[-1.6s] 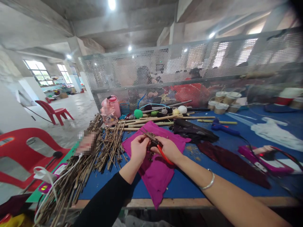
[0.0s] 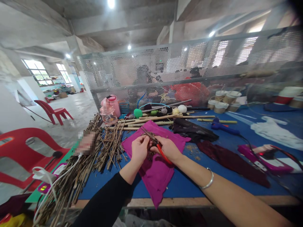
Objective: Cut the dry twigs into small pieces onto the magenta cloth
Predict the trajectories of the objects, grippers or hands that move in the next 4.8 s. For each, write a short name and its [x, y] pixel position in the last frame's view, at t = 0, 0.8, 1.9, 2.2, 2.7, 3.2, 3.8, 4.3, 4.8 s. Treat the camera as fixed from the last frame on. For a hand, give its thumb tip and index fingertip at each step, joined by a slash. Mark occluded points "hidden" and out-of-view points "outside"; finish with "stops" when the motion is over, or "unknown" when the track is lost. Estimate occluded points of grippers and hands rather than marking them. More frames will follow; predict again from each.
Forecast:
red and yellow scissors: [158, 145] [158, 146] [158, 145] [158, 146] [158, 146] [159, 146] [158, 146] [158, 146] [171, 135]
left hand: [150, 137]/[151, 138] [148, 137]/[150, 137] [149, 137]/[149, 136] [149, 138]/[150, 136] [150, 137]/[152, 138] [149, 136]/[150, 138] [150, 136]/[151, 138] [147, 137]/[149, 139] [133, 134]/[134, 130]
right hand: [151, 148]/[151, 141] [151, 148]/[150, 139] [151, 149]/[152, 138] [151, 148]/[151, 139] [149, 150]/[151, 140] [152, 148]/[152, 141] [150, 150]/[150, 139] [151, 150]/[153, 143] [164, 127]/[166, 141]

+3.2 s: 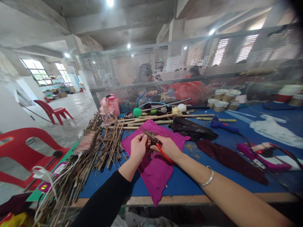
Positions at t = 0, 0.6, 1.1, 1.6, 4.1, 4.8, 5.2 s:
red and yellow scissors: [158, 144] [158, 145] [158, 144] [169, 132] [190, 131] stops
magenta cloth: [154, 166] [154, 166] [154, 166] [155, 161] [155, 160] [156, 157] [154, 158]
left hand: [148, 135]/[150, 137] [149, 135]/[151, 137] [147, 136]/[149, 138] [133, 133]/[133, 129] [152, 139]/[155, 135] [149, 133]/[149, 131] [147, 131]/[149, 129]
right hand: [151, 147]/[151, 140] [150, 149]/[150, 138] [151, 148]/[152, 142] [163, 126]/[166, 140] [150, 124]/[157, 128] [163, 139]/[156, 130] [162, 161]/[156, 163]

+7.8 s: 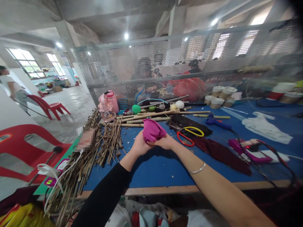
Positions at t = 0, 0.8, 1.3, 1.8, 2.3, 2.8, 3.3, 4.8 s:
magenta cloth: [153, 131] [157, 140] [149, 141] [152, 141] [149, 157] [153, 157] [153, 156] [158, 157]
left hand: [156, 145]/[155, 136] [159, 147]/[155, 133] [147, 145]/[143, 127] [141, 134]/[143, 132] [138, 132]/[141, 139] [137, 132]/[140, 139] [138, 132]/[139, 131] [145, 130]/[148, 129]
right hand: [149, 143]/[147, 130] [161, 139]/[162, 137] [153, 151]/[149, 136] [151, 138]/[153, 126] [153, 170]/[149, 157] [160, 137]/[164, 132] [157, 132]/[157, 131] unknown

